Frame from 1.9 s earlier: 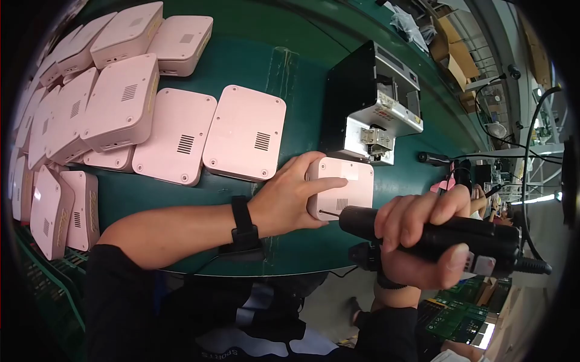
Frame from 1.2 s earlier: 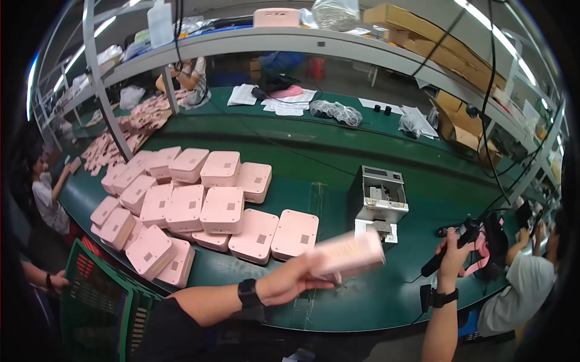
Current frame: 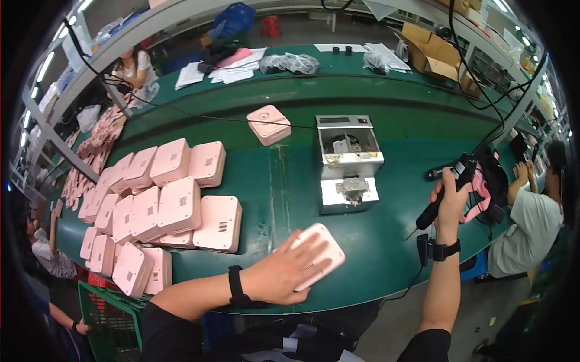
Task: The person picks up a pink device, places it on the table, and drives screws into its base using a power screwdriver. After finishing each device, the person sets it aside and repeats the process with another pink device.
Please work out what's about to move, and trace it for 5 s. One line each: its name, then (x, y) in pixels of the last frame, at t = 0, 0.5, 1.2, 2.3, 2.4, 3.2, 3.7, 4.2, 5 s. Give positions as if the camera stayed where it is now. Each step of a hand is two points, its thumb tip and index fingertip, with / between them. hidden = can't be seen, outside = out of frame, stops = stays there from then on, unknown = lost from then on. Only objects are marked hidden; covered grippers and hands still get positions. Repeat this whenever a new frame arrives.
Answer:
black power screwdriver: (447, 193) (448, 193) (415, 172) (412, 158) (403, 155) (387, 175) (398, 158) (363, 174) (408, 172)
pink device: (316, 254) (338, 243) (334, 237) (337, 240) (337, 240) (336, 240) (336, 240) (337, 238) (341, 232)
left hand: (312, 285)/(328, 256) (328, 273)/(333, 229) (327, 265)/(329, 220) (325, 267)/(334, 231) (325, 266)/(334, 230) (325, 267)/(335, 231) (325, 267)/(335, 232) (326, 265)/(337, 229) (327, 258)/(336, 222)
right hand: (448, 168)/(445, 177) (459, 165)/(447, 167) (414, 147)/(405, 150) (412, 131)/(402, 135) (403, 126)/(395, 131) (383, 155)/(378, 160) (403, 131)/(395, 133) (341, 157)/(337, 154) (389, 150)/(386, 152)

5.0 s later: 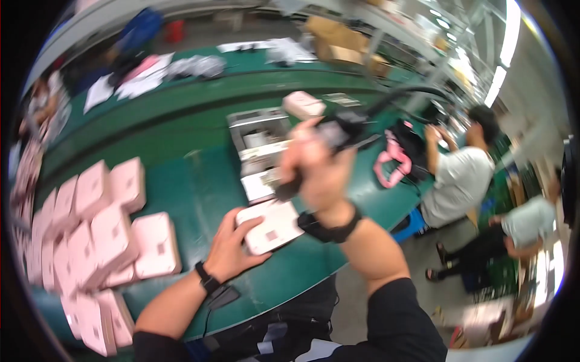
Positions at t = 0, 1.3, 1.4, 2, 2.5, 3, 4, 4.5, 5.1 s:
black power screwdriver: (322, 152) (340, 192) (352, 196) (320, 143) (322, 202) (322, 211) (291, 227) (292, 229) (380, 177)
pink device: (270, 226) (244, 231) (252, 235) (254, 232) (246, 231) (249, 233) (245, 232) (253, 232) (230, 256)
left hand: (266, 255)/(262, 219) (263, 257)/(255, 221) (268, 255)/(260, 219) (264, 258)/(258, 221) (261, 257)/(256, 220) (262, 257)/(256, 221) (266, 256)/(260, 221) (274, 250)/(266, 218) (220, 253)/(231, 242)
right hand: (300, 137)/(296, 139) (342, 173)/(329, 171) (353, 179)/(340, 176) (318, 116)/(307, 118) (338, 190)/(312, 181) (330, 205)/(311, 195) (328, 226)/(290, 198) (304, 226)/(292, 205) (439, 146)/(400, 133)

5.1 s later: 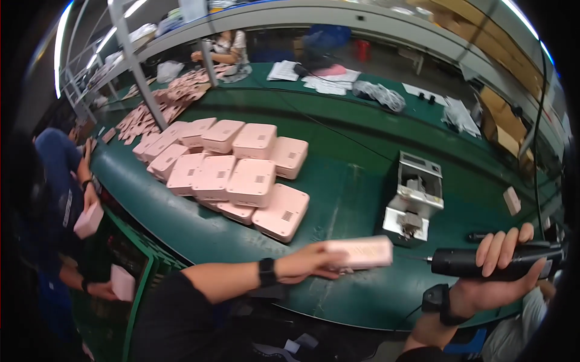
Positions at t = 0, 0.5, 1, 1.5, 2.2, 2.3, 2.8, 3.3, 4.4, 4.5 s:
black power screwdriver: (494, 262) (506, 263) (503, 266) (474, 258) (465, 224) (469, 230) (462, 239) (475, 223) (444, 224) (446, 223)
pink device: (356, 253) (356, 192) (382, 160) stops
pink device: (281, 212) (281, 212) (289, 213) (367, 280) (377, 263) stops
left hand: (341, 250)/(352, 252) (347, 209)/(354, 222) (299, 243)/(297, 217) (337, 299)/(365, 290) (354, 288)/(379, 255) stops
right hand: (540, 257)/(523, 234) (542, 263)/(537, 240) (540, 272)/(533, 250) (481, 246)/(476, 236) (477, 198)/(466, 198) (483, 208)/(472, 206) (470, 223)/(463, 223) (483, 200)/(475, 199) (454, 207)/(445, 207) (457, 205)/(447, 205)

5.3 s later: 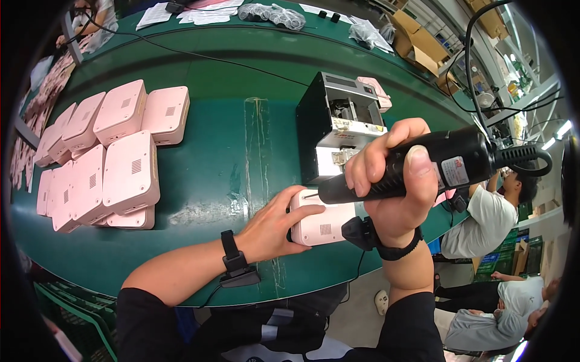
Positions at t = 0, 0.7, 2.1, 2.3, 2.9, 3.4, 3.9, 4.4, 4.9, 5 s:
black power screwdriver: (408, 169) (391, 163) (434, 206) (469, 187) (432, 169) (431, 209) (434, 192) (439, 187) (419, 223) (419, 227)
pink device: (324, 217) (322, 217) (319, 207) stops
left hand: (305, 247)/(323, 208) (304, 244)/(322, 208) (299, 236)/(315, 198) stops
right hand: (420, 148)/(391, 134) (393, 140)/(379, 138) (447, 190)/(431, 180) (504, 177)/(482, 157) (442, 143)/(424, 142) (446, 197)/(429, 188) (447, 172)/(430, 167) (459, 162)/(434, 158) (443, 221)/(418, 200) (439, 225)/(415, 204)

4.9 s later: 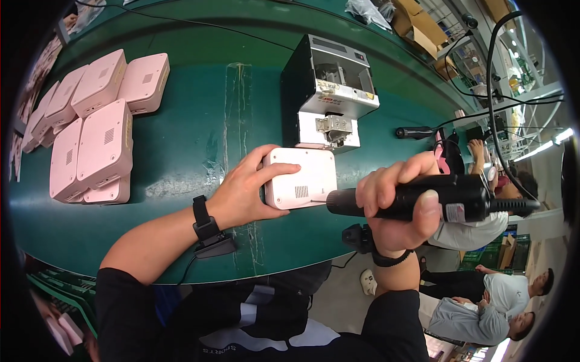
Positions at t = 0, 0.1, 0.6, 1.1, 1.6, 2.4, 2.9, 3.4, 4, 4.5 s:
black power screwdriver: (410, 199) (410, 204) (440, 135) (427, 175) (414, 126) (427, 177) (418, 118) (389, 207) (368, 200) (416, 195)
right hand: (439, 199)/(410, 174) (434, 203)/(406, 177) (459, 110)/(435, 99) (468, 147)/(431, 130) (441, 97)/(419, 94) (480, 148)/(438, 135) (446, 90)/(418, 87) (463, 221)/(401, 162) (389, 204)/(363, 156) (437, 187)/(418, 162)

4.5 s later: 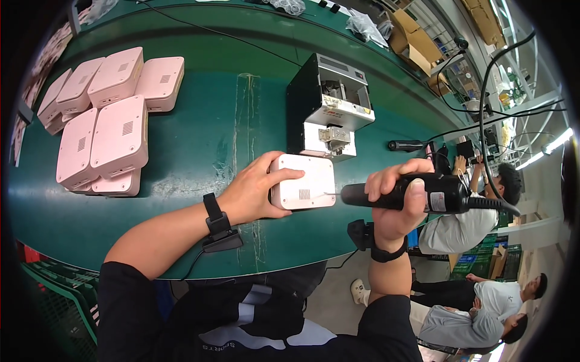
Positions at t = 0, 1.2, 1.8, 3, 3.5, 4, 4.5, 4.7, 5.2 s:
black power screwdriver: (406, 194) (408, 161) (402, 166) (419, 135) (407, 159) (405, 156) (412, 138) (406, 142) (393, 143)
pink device: (303, 182) (230, 139) (353, 40) stops
pink device: (120, 135) (120, 135) (118, 133) (307, 196) stops
left hand: (284, 212)/(301, 175) (232, 166)/(247, 172) (144, 167)/(138, 123) (284, 225)/(307, 185) stops
right hand: (424, 186)/(408, 167) (410, 146)/(407, 145) (415, 153)/(411, 153) (422, 112)/(411, 110) (411, 141)/(403, 139) (408, 136)/(400, 137) (416, 112)/(403, 113) (406, 118)/(393, 119) (383, 121)/(375, 125)

